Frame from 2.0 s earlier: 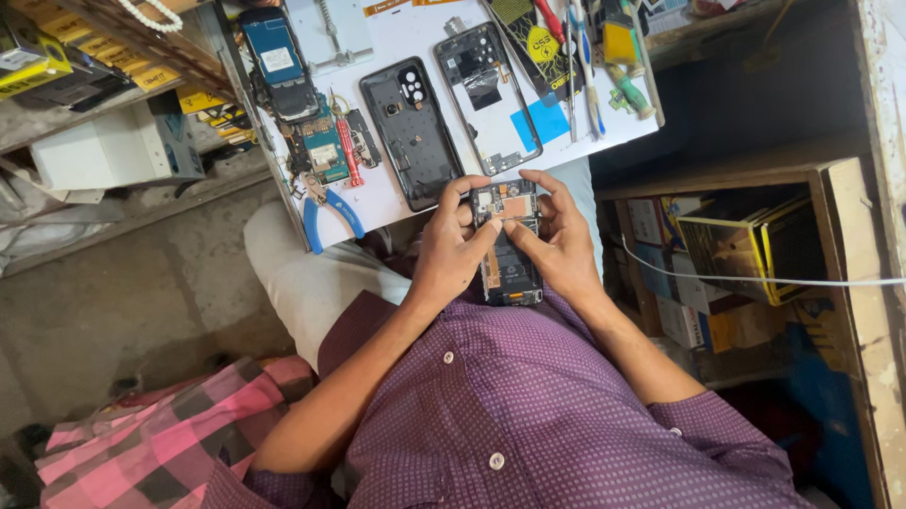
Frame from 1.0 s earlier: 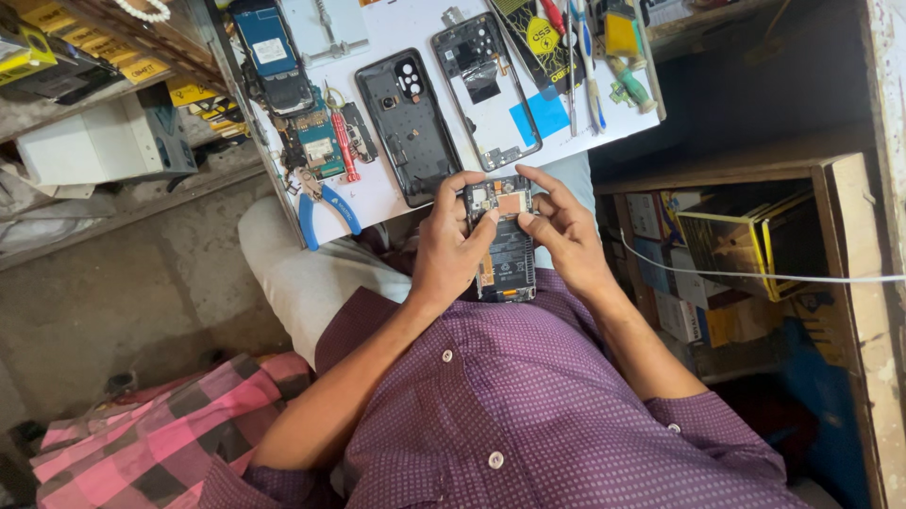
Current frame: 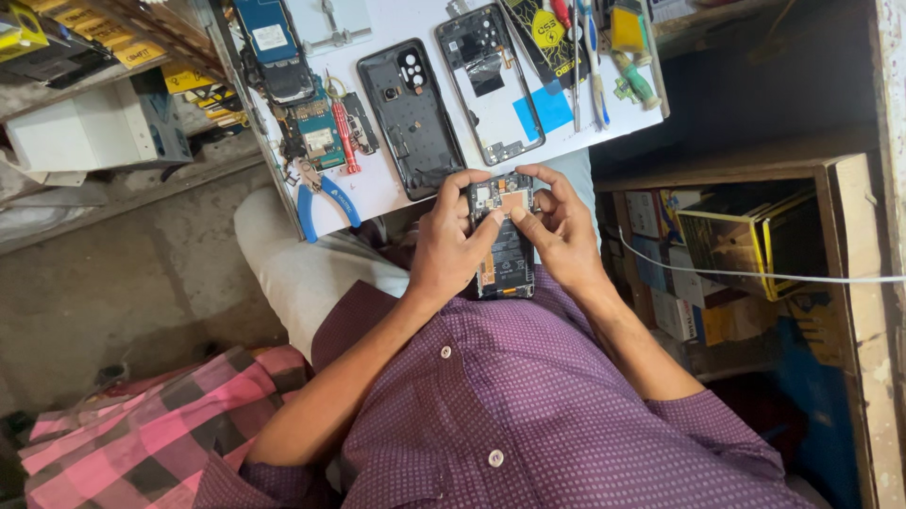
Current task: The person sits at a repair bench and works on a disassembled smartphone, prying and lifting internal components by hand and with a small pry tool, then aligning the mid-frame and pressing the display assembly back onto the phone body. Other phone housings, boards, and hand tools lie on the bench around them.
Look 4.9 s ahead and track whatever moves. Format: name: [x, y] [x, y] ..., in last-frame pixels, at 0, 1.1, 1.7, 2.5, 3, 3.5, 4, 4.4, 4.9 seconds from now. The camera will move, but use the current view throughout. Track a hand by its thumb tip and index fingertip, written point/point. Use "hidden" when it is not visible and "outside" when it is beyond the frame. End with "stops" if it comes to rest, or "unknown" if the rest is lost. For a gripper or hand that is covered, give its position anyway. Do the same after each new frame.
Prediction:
opened smartphone body with exposed battery and board: [503, 236] [470, 213] [357, 194] [387, 185] [460, 185] [472, 203] [472, 205] [478, 210] [481, 212]
left hand: [497, 216]/[482, 178] [481, 206]/[459, 180] [359, 187]/[319, 144] [389, 180]/[347, 131] [462, 183]/[434, 127] [472, 199]/[451, 144] [474, 204]/[454, 146] [481, 207]/[461, 148] [485, 208]/[462, 149]
right hand: [514, 214]/[521, 169] [489, 173]/[487, 134] [441, 106]/[438, 91] [445, 102]/[446, 92] [494, 139]/[495, 130] [516, 151]/[518, 139] [511, 155]/[511, 141] [502, 157]/[501, 149] [502, 163]/[501, 150]

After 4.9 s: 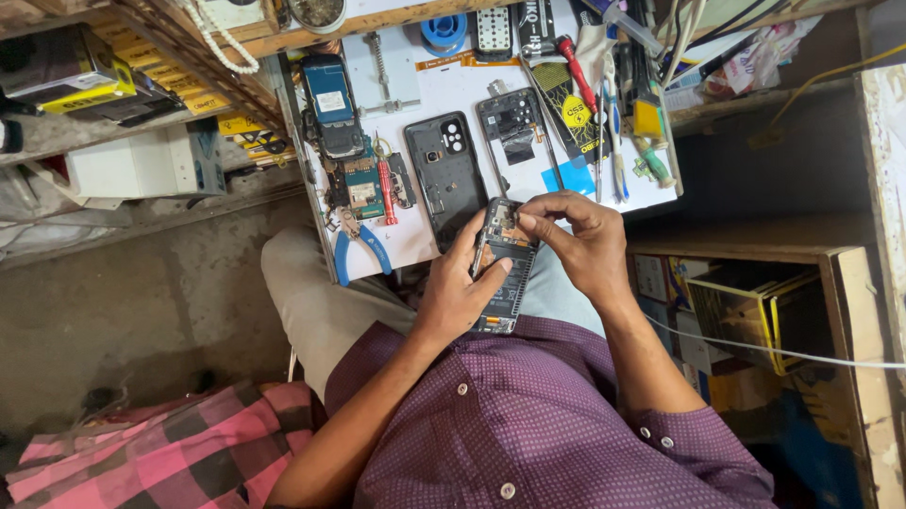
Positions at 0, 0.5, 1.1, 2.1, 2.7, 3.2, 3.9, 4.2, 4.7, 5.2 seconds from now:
opened smartphone body with exposed battery and board: [503, 266] [506, 269] [509, 269] [518, 274] [524, 283] [524, 282] [515, 254] [517, 258] [512, 275] [509, 279]
left hand: [507, 263]/[489, 206] [510, 266]/[494, 209] [514, 265]/[494, 208] [521, 276]/[500, 218] [528, 282]/[506, 226] [506, 256]/[508, 216] [486, 211]/[492, 199] [487, 215]/[484, 212] [486, 230]/[479, 225] [484, 230]/[479, 224]
right hand: [526, 222]/[526, 210] [531, 219]/[528, 214] [526, 232]/[531, 216] [519, 242]/[519, 227] [525, 243]/[522, 233] [519, 248]/[521, 233] [499, 217]/[499, 200] [506, 214]/[502, 205] [497, 236]/[502, 219] [506, 227]/[501, 219]

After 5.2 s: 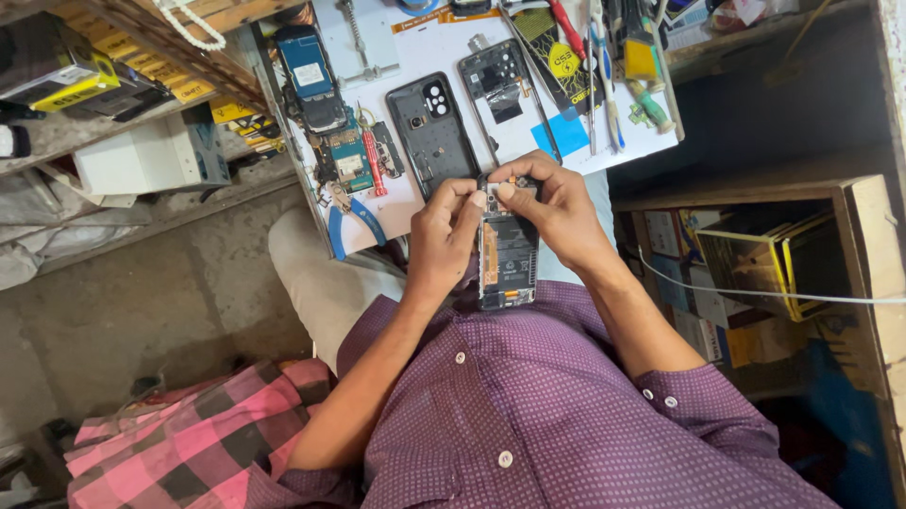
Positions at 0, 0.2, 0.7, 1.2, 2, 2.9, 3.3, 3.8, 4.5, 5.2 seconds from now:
opened smartphone body with exposed battery and board: [508, 243] [508, 240] [504, 243] [457, 249] [422, 218] [484, 249] [487, 251] stops
left hand: [479, 196]/[475, 190] [471, 198]/[483, 193] [482, 203]/[478, 205] [452, 237]/[435, 196] [416, 207]/[389, 166] [482, 236]/[462, 196] [486, 240]/[464, 195] stops
right hand: [501, 191]/[495, 183] [504, 186]/[495, 182] [498, 193]/[484, 188] [459, 193]/[449, 173] [459, 151]/[453, 144] [482, 206]/[475, 192] [487, 212]/[482, 198] [493, 216]/[490, 201] [497, 208]/[500, 191] [502, 201]/[498, 192]

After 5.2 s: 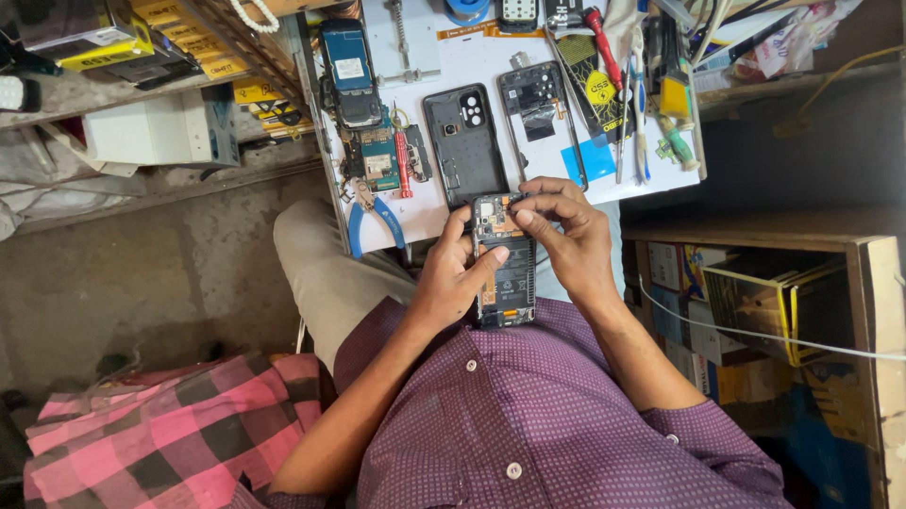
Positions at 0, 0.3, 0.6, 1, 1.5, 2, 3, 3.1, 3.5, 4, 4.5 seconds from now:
left hand: [502, 251]/[487, 206] [505, 253]/[490, 207] [507, 255]/[490, 208] [507, 254]/[490, 207] [504, 255]/[491, 208] [500, 250]/[488, 205] [482, 219]/[479, 198] [482, 225]/[478, 206] [485, 229]/[478, 212] stops
right hand: [520, 216]/[517, 207] [510, 221]/[510, 215] [505, 224]/[505, 216] [503, 225]/[503, 217] [501, 221]/[505, 208] [499, 217]/[500, 202] [507, 211]/[496, 203] [506, 219]/[495, 210] [496, 230]/[495, 215] stops

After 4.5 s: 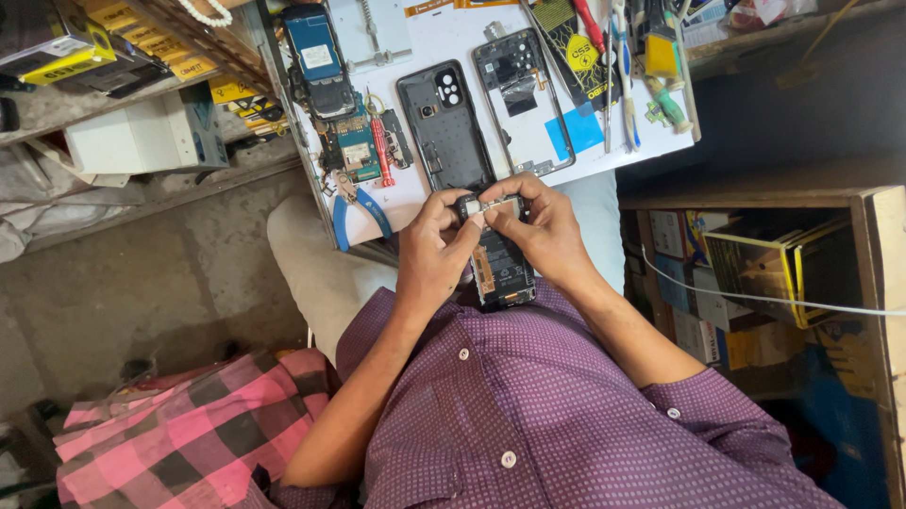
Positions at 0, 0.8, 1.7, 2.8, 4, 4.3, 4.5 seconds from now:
opened smartphone body with exposed battery and board: [498, 250] [498, 247] [497, 248] [496, 237] [436, 218] [458, 225] [463, 231]
left hand: [477, 216]/[470, 197] [479, 213]/[473, 189] [478, 211]/[473, 186] [484, 224]/[469, 186] [424, 212]/[405, 169] [452, 221]/[433, 173] [459, 224]/[438, 176]
right hand: [489, 213]/[487, 200] [489, 209]/[488, 197] [488, 213]/[489, 199] [491, 191]/[500, 165] [460, 121]/[455, 108] [462, 180]/[456, 161] [455, 182]/[449, 160]

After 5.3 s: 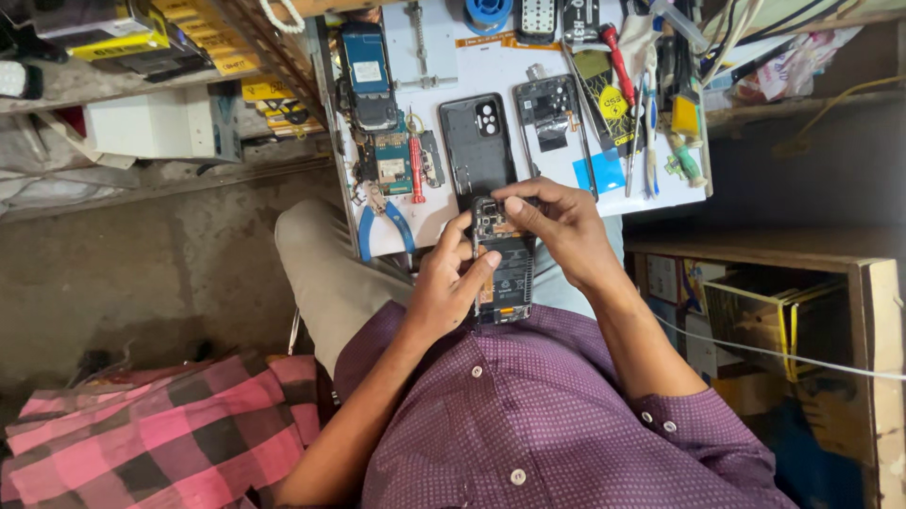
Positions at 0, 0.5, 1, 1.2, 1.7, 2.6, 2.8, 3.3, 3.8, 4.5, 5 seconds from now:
opened smartphone body with exposed battery and board: [504, 260] [518, 274] [514, 278] [514, 277] [507, 268] [501, 269] [501, 269] [506, 274] [513, 267] [510, 272] [502, 258]
left hand: [496, 257]/[478, 208] [491, 239]/[500, 227] [492, 228]/[491, 225] [490, 230]/[490, 227] [477, 228]/[479, 222] [475, 235]/[476, 220] [477, 235]/[481, 222] [487, 237]/[491, 227] [498, 225]/[502, 215] [506, 229]/[504, 220] [496, 207]/[489, 196]
right hand: [511, 205]/[500, 195] [510, 224]/[507, 214] [510, 227]/[501, 218] [506, 228]/[502, 218] [514, 240]/[521, 188] [506, 268]/[513, 222] [507, 268]/[513, 225] [515, 271]/[520, 226] [529, 244]/[525, 217] [528, 239]/[519, 228] [527, 238]/[530, 200]

